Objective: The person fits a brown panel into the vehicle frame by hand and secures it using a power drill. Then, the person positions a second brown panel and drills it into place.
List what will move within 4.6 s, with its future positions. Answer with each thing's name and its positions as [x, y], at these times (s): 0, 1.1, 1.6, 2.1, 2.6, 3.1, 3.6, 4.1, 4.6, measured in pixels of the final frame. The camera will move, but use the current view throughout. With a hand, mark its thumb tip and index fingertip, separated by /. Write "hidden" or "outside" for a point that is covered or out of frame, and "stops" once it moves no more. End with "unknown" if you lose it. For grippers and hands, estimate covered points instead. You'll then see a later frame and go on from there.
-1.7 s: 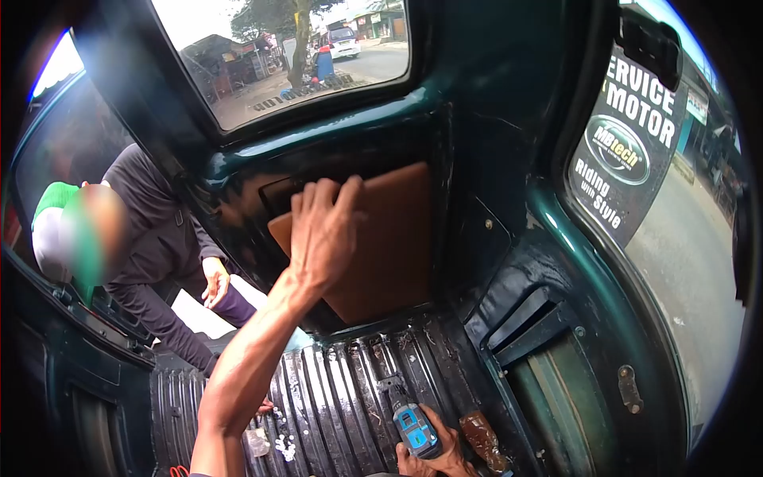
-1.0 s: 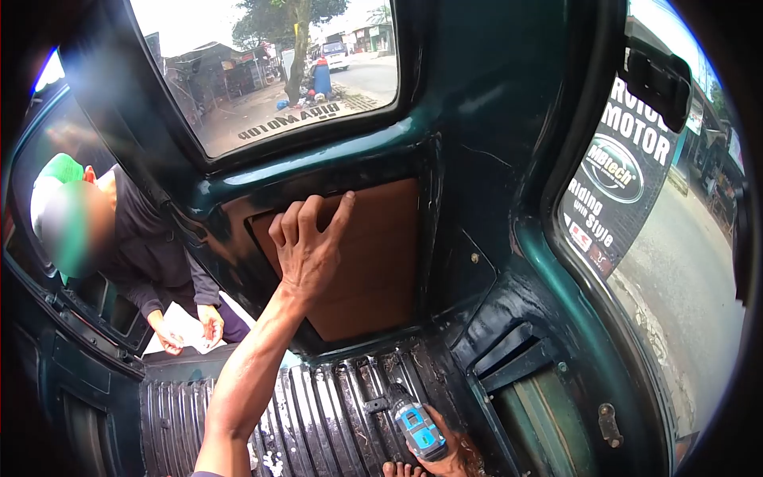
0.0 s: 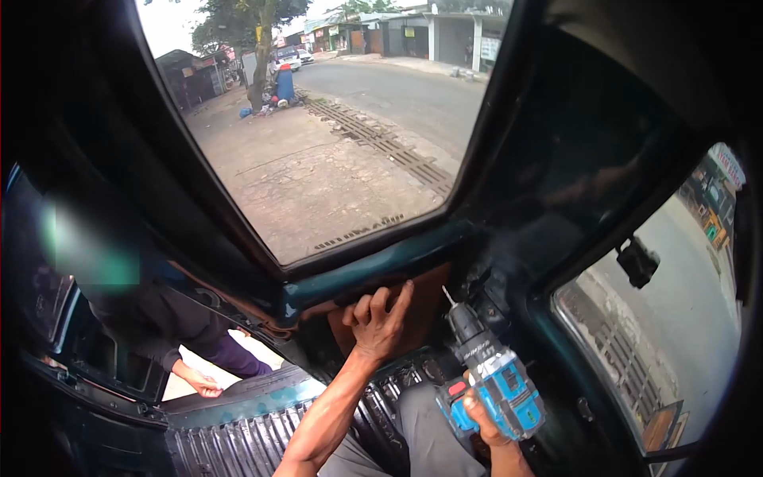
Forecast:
brown panel: [387, 320] [392, 319] [392, 315] [397, 311] [397, 308] [392, 314] [387, 312] [367, 319] [367, 319]
blue cordless drill: [495, 382] [490, 389] [493, 393] [498, 399] [474, 396] [403, 399] [406, 403] [444, 411] [451, 408]
left hand: [388, 305]/[408, 286] [386, 323]/[395, 305] [432, 326]/[448, 310] [413, 318]/[429, 294] [398, 328]/[415, 300] [370, 349]/[367, 317] [378, 354]/[372, 325] [354, 339]/[324, 319] [346, 335]/[330, 322]
right hand: [465, 405]/[478, 375] [472, 411]/[473, 392] [473, 417]/[482, 392] [477, 422]/[488, 397] [449, 416]/[471, 368] [391, 400]/[409, 368] [393, 409]/[406, 377] [423, 425]/[427, 408] [427, 425]/[434, 401]

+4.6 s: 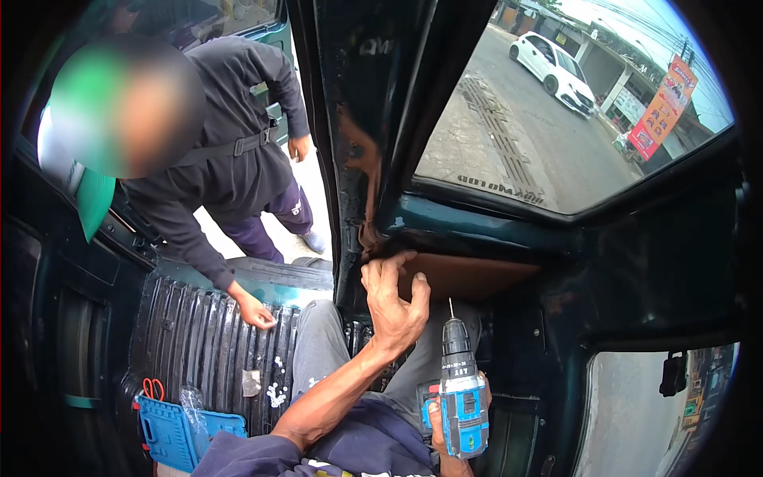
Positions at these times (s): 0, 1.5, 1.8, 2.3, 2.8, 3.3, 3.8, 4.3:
blue cordless drill: [461, 402] [437, 382] [418, 369] [423, 366] [420, 365] [420, 369] [411, 363] [414, 362]
left hand: [417, 278]/[411, 256] [415, 272]/[430, 274] [422, 279]/[441, 290] [425, 273]/[441, 285] [424, 271]/[439, 285] [424, 275]/[441, 287] [426, 269]/[438, 283] [443, 281]/[439, 294]
right hand: [430, 406]/[451, 387] [415, 385]/[461, 359] [394, 374]/[445, 343] [406, 363]/[450, 337] [407, 359]/[449, 335] [405, 364]/[444, 341] [400, 358]/[441, 332] [404, 357]/[441, 331]

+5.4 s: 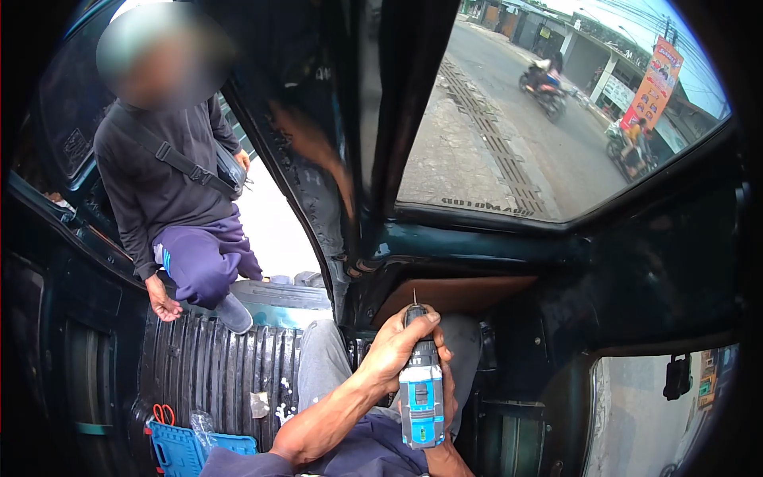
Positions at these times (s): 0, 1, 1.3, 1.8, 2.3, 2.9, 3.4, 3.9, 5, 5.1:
blue cordless drill: [421, 391] [425, 423] [439, 426] [444, 408] [439, 410] [438, 404] [436, 404] [429, 405] [429, 398] [432, 399]
left hand: [433, 315]/[434, 321] [378, 332]/[428, 333] [392, 388]/[416, 372] [427, 404]/[434, 378] [396, 374]/[420, 369] [385, 355]/[405, 369] [379, 374]/[399, 380] [352, 365]/[377, 372] [365, 364]/[384, 358] [387, 371]/[397, 350]
right hand: [400, 393]/[442, 363] [412, 415]/[435, 400] [404, 438]/[409, 415] [438, 432]/[424, 403] [436, 428]/[419, 418] [429, 423]/[414, 413] [427, 428]/[408, 416] [427, 429]/[400, 404] stops

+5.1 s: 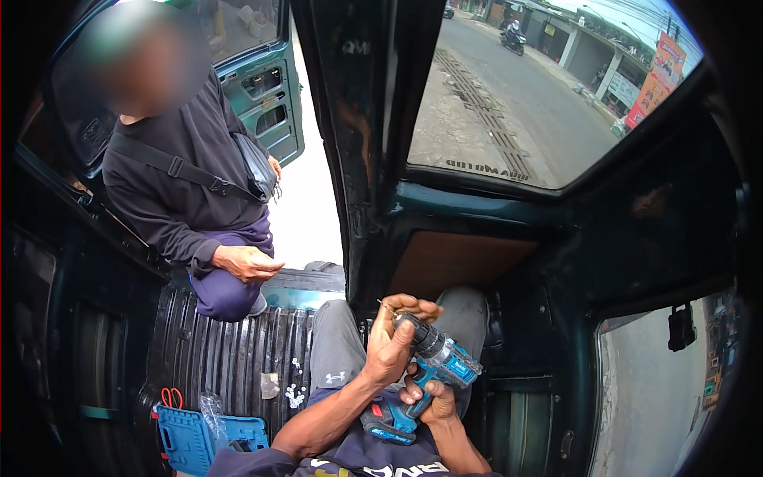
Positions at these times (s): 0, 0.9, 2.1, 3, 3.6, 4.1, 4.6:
blue cordless drill: [442, 359] [442, 368] [442, 371] [443, 373] [429, 372] [427, 366] [420, 362]
left hand: [400, 317]/[409, 302] [423, 335]/[427, 328] [418, 331]/[420, 338] [424, 335]/[425, 341] [399, 330]/[404, 337] [392, 325]/[397, 330] [385, 310]/[399, 316]
right hand: [432, 385]/[416, 364] [426, 391]/[415, 376] [418, 392]/[411, 378] [419, 395]/[414, 378] [407, 393]/[401, 378] [410, 390]/[399, 377] [397, 386]/[394, 370]

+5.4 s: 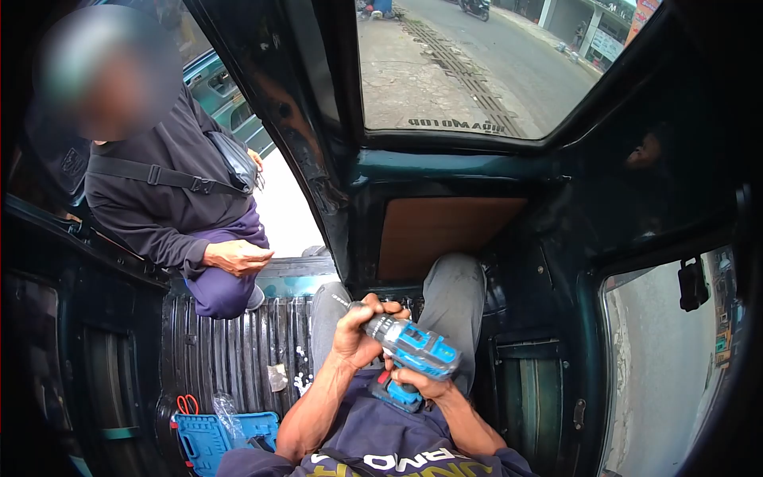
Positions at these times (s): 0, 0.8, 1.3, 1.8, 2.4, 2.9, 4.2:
blue cordless drill: [414, 348] [420, 333] [424, 335] [429, 338] [446, 316] [437, 351] [393, 420]
left hand: [370, 307]/[377, 306] [374, 301]/[383, 299] [376, 305]/[384, 302] [378, 310]/[387, 303] [399, 337]/[416, 356] [386, 361]/[401, 386] [373, 400]/[375, 380]
right hand: [393, 373]/[387, 362] [407, 350]/[397, 343] [409, 360]/[397, 345] [407, 366]/[400, 351] [429, 342]/[421, 331] [411, 382]/[398, 378] [384, 379]/[384, 354]

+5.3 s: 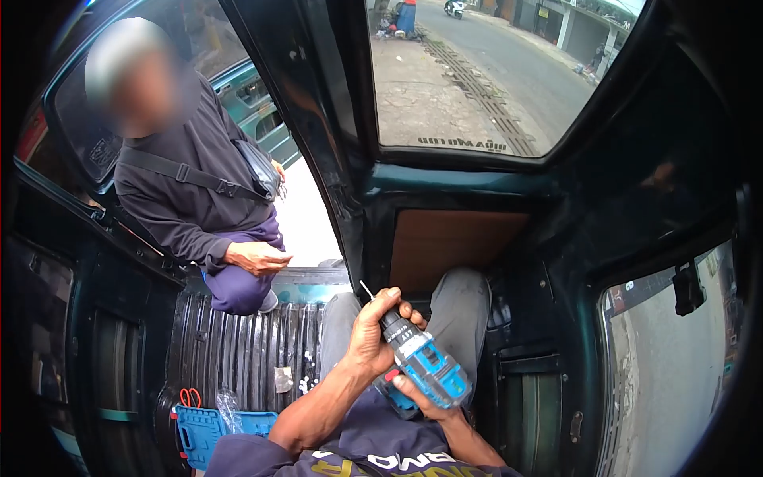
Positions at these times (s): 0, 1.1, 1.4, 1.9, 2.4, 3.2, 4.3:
blue cordless drill: [423, 366] [429, 364] [419, 371] [422, 333] [448, 344] [424, 324] [419, 316]
left hand: [394, 290]/[392, 299] [400, 304]/[400, 315] [402, 301]/[403, 314] [420, 247]/[428, 253] [477, 277]/[475, 270] [460, 231]/[452, 256] [461, 233]/[458, 248]
right hand: [397, 378]/[401, 367] [402, 382]/[408, 368] [403, 378]/[417, 351] [398, 340]/[439, 302] [428, 343]/[454, 317] [411, 325]/[442, 293] [407, 315]/[431, 288]

